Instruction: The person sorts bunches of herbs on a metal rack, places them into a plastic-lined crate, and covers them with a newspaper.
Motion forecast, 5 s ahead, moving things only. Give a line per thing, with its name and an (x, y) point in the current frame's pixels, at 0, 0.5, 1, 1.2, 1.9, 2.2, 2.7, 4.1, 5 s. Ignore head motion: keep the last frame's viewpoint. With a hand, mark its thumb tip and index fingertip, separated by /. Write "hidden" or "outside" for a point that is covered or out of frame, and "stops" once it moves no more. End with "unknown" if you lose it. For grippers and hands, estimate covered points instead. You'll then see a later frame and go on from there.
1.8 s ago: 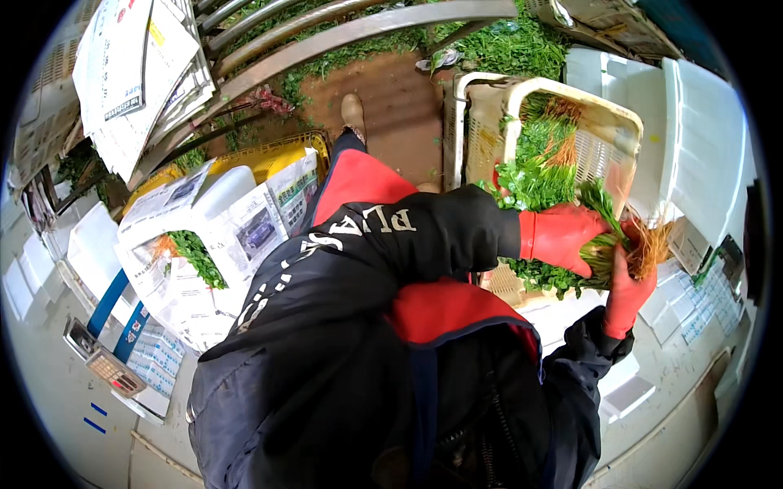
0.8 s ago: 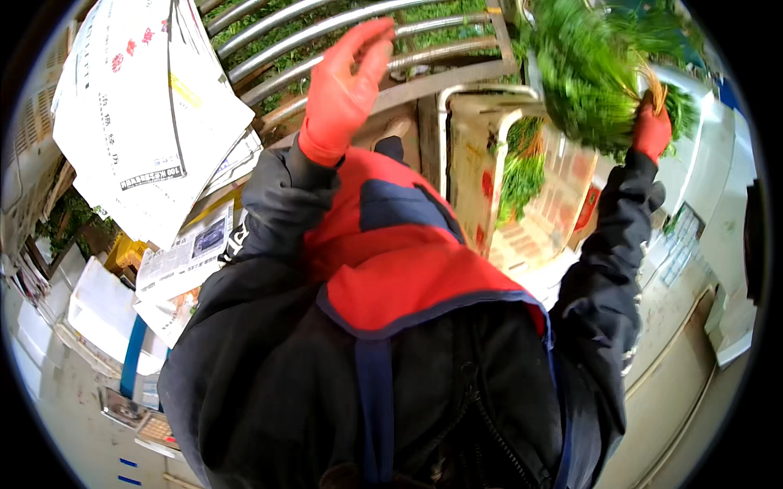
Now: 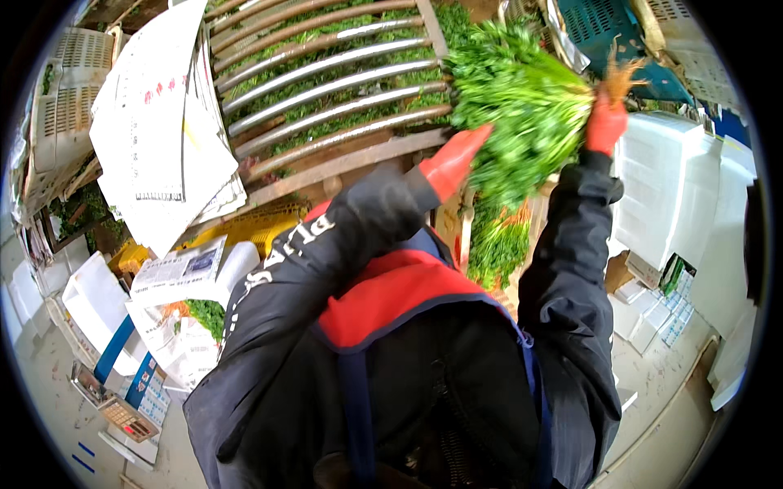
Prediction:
bunch of cilantro with roots: (532, 108) (530, 80) (365, 113) (370, 113) (380, 99) (383, 101) (402, 99) (234, 336) (210, 301)
left hand: (484, 130)/(491, 131) (411, 98)/(409, 76) (352, 85)/(350, 82) (370, 103)/(335, 95) (360, 102)/(331, 98) (370, 98)/(348, 95) (384, 103)/(358, 97) (232, 335)/(232, 335) (226, 290)/(209, 285)
right hand: (599, 83)/(601, 83) (600, 67)/(602, 68) (355, 22)/(371, 24) (344, 27)/(358, 28) (411, 72)/(428, 57) (401, 80)/(423, 62) (428, 71)/(427, 68) (240, 337)/(214, 332) (268, 316)/(260, 306)

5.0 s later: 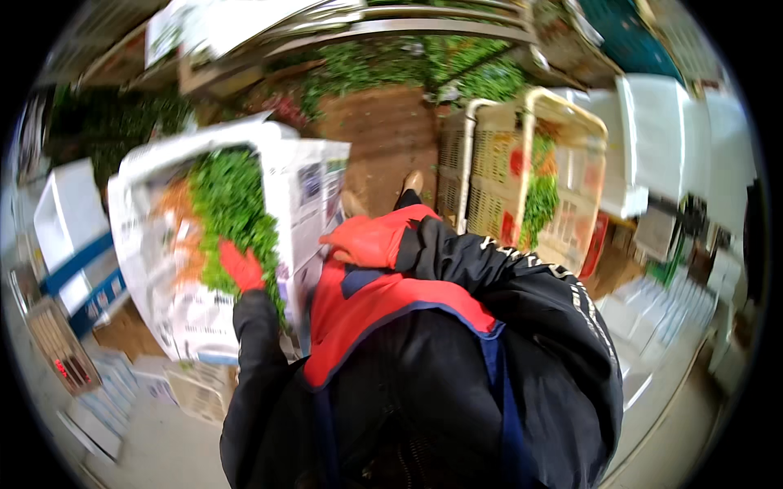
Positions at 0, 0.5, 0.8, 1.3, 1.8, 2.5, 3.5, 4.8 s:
bunch of cilantro with roots: hidden (509, 169) (509, 169) (509, 169) (506, 162) (518, 169) (519, 179) (594, 113)
left hand: (249, 249)/(226, 239) (311, 141)/(307, 123) (486, 154)/(498, 149) (496, 142)/(506, 139) (495, 142)/(504, 139) (492, 148)/(501, 147) (493, 154)/(502, 149) (554, 105)/(552, 82)
right hand: (338, 255)/(324, 241) (490, 200)/(493, 191) (483, 229)/(485, 226) (501, 158)/(515, 164) (499, 157)/(509, 161) (519, 166)/(526, 167) (530, 175)/(534, 173) (603, 78)/(593, 92)

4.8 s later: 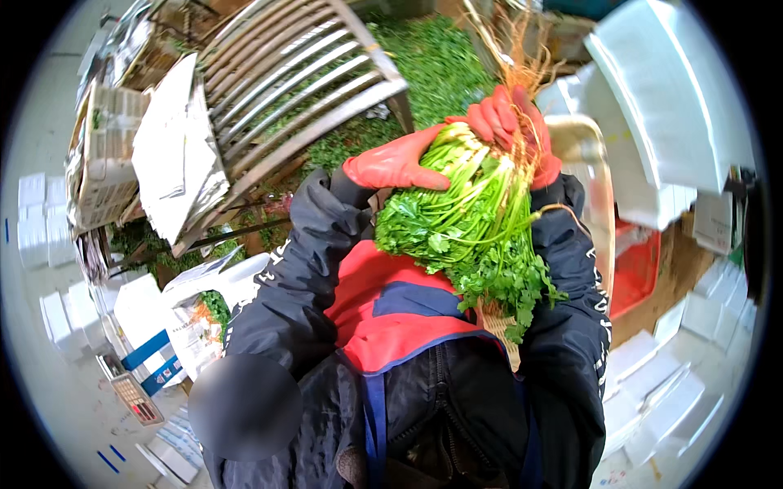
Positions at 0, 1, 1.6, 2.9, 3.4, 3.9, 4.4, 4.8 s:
bunch of cilantro with roots: (475, 208) (271, 92) (292, 101) (299, 102) (305, 104) (293, 99) (291, 107) (291, 105)
left hand: (448, 189)/(464, 132) (289, 106)/(293, 89) (329, 98)/(317, 99) (306, 88)/(309, 92) (315, 91)/(316, 94) (301, 96)/(301, 94) (286, 98)/(284, 97) (266, 104)/(270, 100)
right hand: (524, 87)/(513, 128) (304, 47)/(297, 37) (359, 70)/(381, 51) (322, 80)/(325, 79) (335, 76)/(335, 79) (326, 71)/(325, 79) (300, 91)/(315, 92) (336, 79)/(346, 82)

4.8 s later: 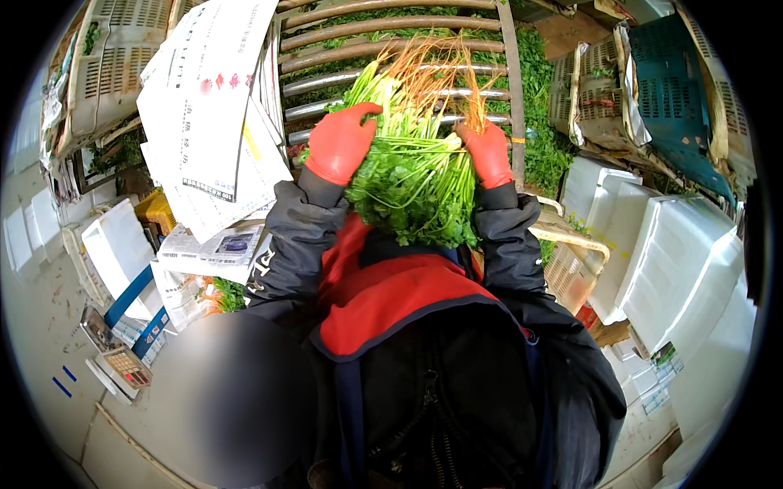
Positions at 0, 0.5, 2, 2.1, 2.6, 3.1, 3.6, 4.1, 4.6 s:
bunch of cilantro with roots: (410, 149) (409, 147) (410, 149) (409, 147) (407, 145) (419, 145) (418, 140) (427, 137) (426, 138)
left hand: (375, 121)/(378, 112) (394, 123)/(373, 104) (397, 133)/(379, 110) (394, 130)/(377, 111) (389, 115)/(377, 106) (400, 117)/(386, 115) (413, 104)/(375, 62) (427, 101)/(409, 63) (418, 98)/(423, 81)
right hand: (461, 126)/(464, 125) (432, 102)/(439, 92) (418, 105)/(416, 100) (414, 106)/(416, 103) (414, 101)/(416, 97) (442, 94)/(445, 88) (444, 79)/(453, 70) (454, 82)/(457, 73) (452, 75)/(452, 54)

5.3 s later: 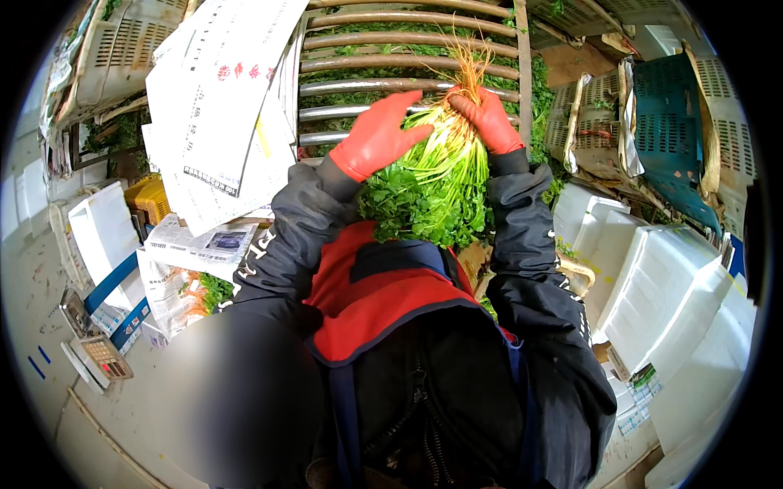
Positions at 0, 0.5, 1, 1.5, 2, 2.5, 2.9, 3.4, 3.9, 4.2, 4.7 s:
bunch of cilantro with roots: (440, 159) (445, 158) (428, 134) (506, 81) (478, 85) (477, 104) (479, 107) (481, 108) (505, 113) (526, 126) (599, 174)
single cilantro stalk: hidden hidden hidden hidden hidden hidden hidden hidden (417, 49) (421, 18) (560, 134)
left hand: (429, 127)/(423, 94) (429, 165)/(425, 132) (432, 197)/(430, 194) (376, 179)/(376, 160) (401, 194)/(406, 179) (456, 85)/(457, 72) (465, 92)/(468, 83) (477, 101)/(468, 90) (353, 27)/(363, 28) outside (552, 104)/(551, 109)
right hand: (451, 99)/(447, 95) (456, 95)/(452, 98) (473, 73)/(477, 70) (584, 40)/(575, 32) (534, 34)/(535, 32) (525, 59)/(526, 52) (526, 62)/(526, 58) (521, 69)/(525, 62) (573, 104)/(570, 99) (600, 128)/(601, 121) (664, 173)/(672, 164)

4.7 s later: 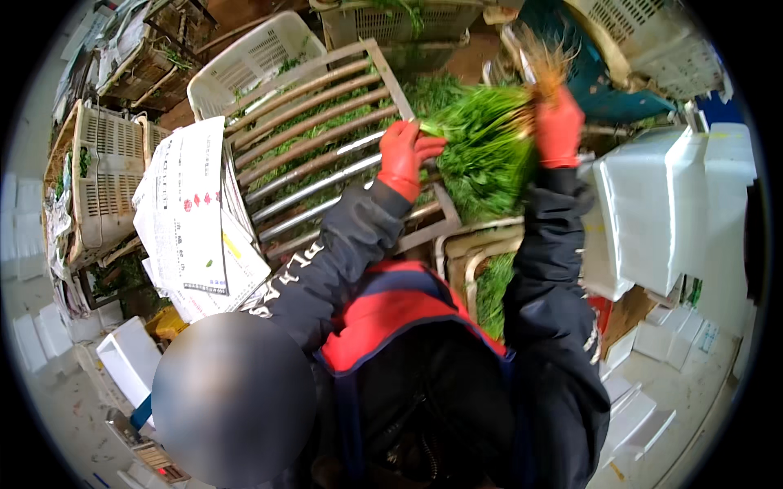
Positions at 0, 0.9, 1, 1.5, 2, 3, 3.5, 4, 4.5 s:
bunch of cilantro with roots: (492, 141) (571, 147) (581, 135) (524, 143) (526, 134) (506, 131) (502, 133) (502, 135) (485, 139)
single cilantro stalk: (440, 132) (346, 32) hidden hidden hidden hidden hidden hidden hidden
cilantro sprig with root: hidden hidden hidden hidden hidden (451, 163) (442, 171) (431, 173) (427, 166)
left hand: (417, 114)/(423, 117) (304, 34)/(319, 26) (353, 29)/(357, 26) (349, 116)/(354, 112) (384, 158)/(387, 150) (391, 131)/(396, 131) (427, 162)/(445, 134) (420, 168)/(440, 156) (424, 175)/(431, 170)
right hand: (547, 95)/(551, 81) (643, 155)/(631, 144) (635, 156)/(623, 143) (565, 118)/(565, 116) (569, 100)/(571, 96) (554, 87)/(558, 78) (552, 84)/(552, 80) (551, 84)/(546, 84) (527, 92)/(529, 88)

